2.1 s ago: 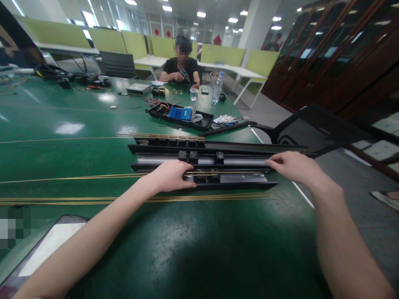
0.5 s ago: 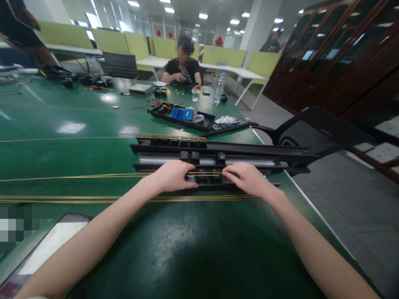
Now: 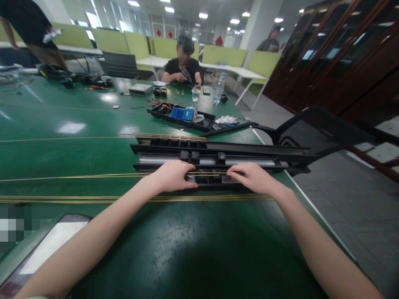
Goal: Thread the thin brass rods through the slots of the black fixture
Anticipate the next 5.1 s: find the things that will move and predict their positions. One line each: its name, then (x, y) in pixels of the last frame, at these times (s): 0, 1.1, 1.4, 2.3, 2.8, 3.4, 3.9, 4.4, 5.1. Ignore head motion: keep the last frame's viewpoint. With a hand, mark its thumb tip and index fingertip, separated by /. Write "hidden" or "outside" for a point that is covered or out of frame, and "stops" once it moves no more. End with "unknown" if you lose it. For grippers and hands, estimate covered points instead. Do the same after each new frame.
left hand: (199, 185)/(196, 172) (199, 184)/(196, 171) (199, 185)/(196, 171) (199, 184)/(196, 170) (198, 184)/(195, 170) (198, 185)/(195, 170) (198, 185)/(195, 171) (198, 185)/(196, 171) (207, 181)/(205, 167)
right hand: (229, 174)/(229, 179) (242, 175)/(239, 178) (243, 175)/(239, 178) (248, 175)/(245, 178) (253, 175)/(250, 177) (257, 175)/(252, 176) (263, 176)/(256, 175) (260, 164)/(257, 163) (226, 178)/(220, 166)

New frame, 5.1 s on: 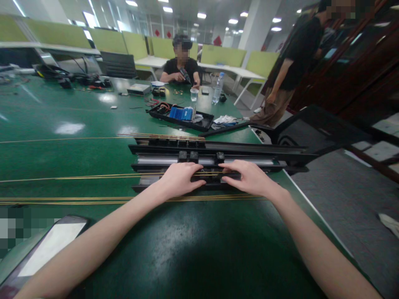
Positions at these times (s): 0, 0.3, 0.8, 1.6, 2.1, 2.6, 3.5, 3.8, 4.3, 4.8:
right hand: (224, 178)/(218, 166) (225, 176)/(220, 166) (224, 177)/(219, 167) (225, 177)/(219, 166) (226, 176)/(220, 166) (226, 176)/(220, 167) (228, 175)/(222, 166) (230, 173)/(223, 164) (229, 174)/(223, 166) (231, 171)/(225, 163)

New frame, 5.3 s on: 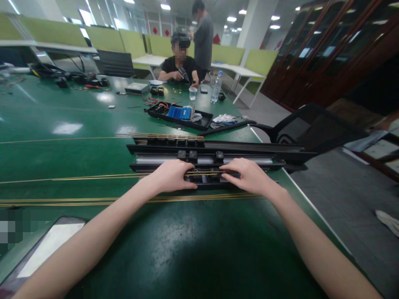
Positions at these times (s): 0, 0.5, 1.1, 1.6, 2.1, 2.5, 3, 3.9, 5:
right hand: (225, 175)/(220, 170) (225, 173)/(222, 174) (231, 173)/(228, 176) (236, 173)/(235, 178) (239, 173)/(239, 179) (243, 173)/(241, 178) (245, 173)/(241, 177) (247, 173)/(246, 176) (254, 174)/(253, 175)

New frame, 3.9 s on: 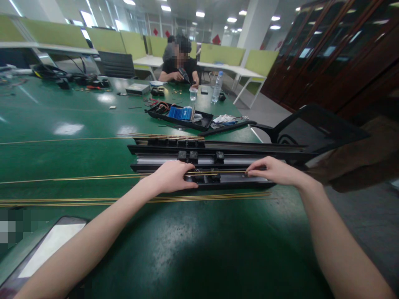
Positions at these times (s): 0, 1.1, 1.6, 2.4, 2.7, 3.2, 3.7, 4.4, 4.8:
right hand: (248, 173)/(246, 176) (255, 174)/(253, 176) (260, 174)/(259, 176) (258, 157)/(256, 160) (229, 170)/(225, 171) (224, 173)/(222, 175) (227, 173)/(228, 178) (233, 173)/(234, 179) (236, 173)/(234, 176)

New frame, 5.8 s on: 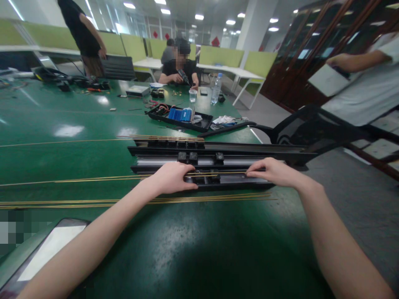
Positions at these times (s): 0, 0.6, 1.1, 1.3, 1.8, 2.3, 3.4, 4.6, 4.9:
right hand: (247, 174)/(246, 177) (254, 174)/(254, 178) (260, 175)/(259, 177) (263, 174)/(261, 176) (267, 172)/(266, 175) (262, 157)/(265, 165) (221, 174)/(218, 175) (229, 174)/(226, 177) (231, 174)/(228, 176)

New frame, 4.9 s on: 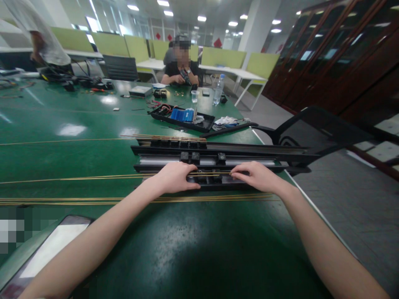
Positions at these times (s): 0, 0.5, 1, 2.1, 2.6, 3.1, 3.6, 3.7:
right hand: (234, 174)/(231, 177) (239, 174)/(237, 178) (244, 174)/(245, 181) (259, 174)/(263, 180) (263, 173)/(267, 179) (265, 173)/(268, 180) (270, 172)/(272, 179) (271, 172)/(274, 178)

